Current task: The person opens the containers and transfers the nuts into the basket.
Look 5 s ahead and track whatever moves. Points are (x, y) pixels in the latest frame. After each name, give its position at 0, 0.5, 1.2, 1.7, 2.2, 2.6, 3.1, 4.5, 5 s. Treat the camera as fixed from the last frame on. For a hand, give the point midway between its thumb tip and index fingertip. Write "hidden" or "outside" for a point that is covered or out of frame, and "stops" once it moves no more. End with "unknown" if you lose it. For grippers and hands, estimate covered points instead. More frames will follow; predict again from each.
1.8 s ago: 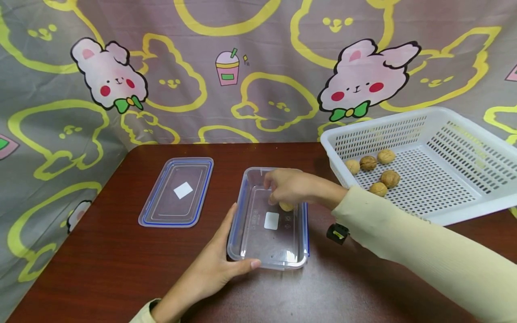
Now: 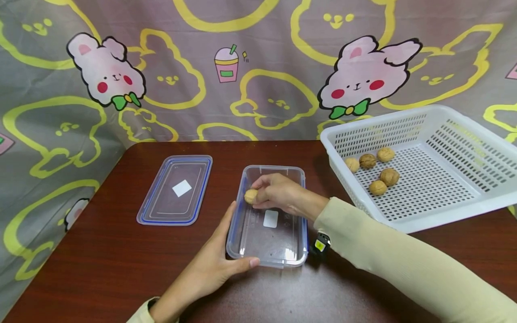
light brown walnut: (251, 196) (251, 193) (254, 186) (286, 162) (351, 124) (392, 109) (403, 120) hidden hidden
right hand: (251, 197) (247, 194) (250, 187) (281, 160) (349, 119) (394, 105) (404, 114) unknown

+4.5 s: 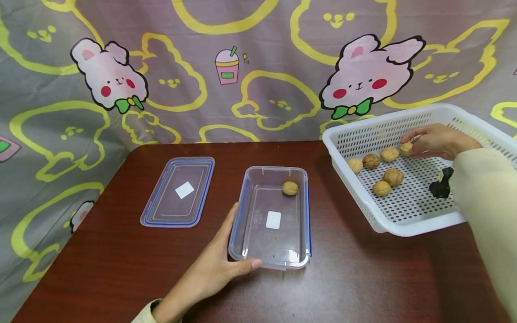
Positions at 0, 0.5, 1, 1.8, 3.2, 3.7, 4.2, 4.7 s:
light brown walnut: (290, 188) (290, 188) (290, 188) (290, 188) (290, 188) (287, 190) (277, 196) (265, 198)

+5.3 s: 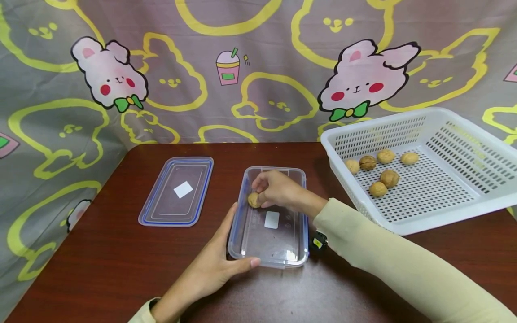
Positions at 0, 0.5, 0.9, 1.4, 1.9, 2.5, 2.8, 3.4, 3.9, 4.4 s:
light brown walnut: (254, 200) (252, 198) (252, 196) (271, 181) (326, 140) (363, 151) (361, 166) (361, 182) stops
right hand: (253, 197) (249, 200) (249, 198) (267, 182) (324, 137) (362, 150) (360, 167) (356, 184) (355, 183) (357, 179)

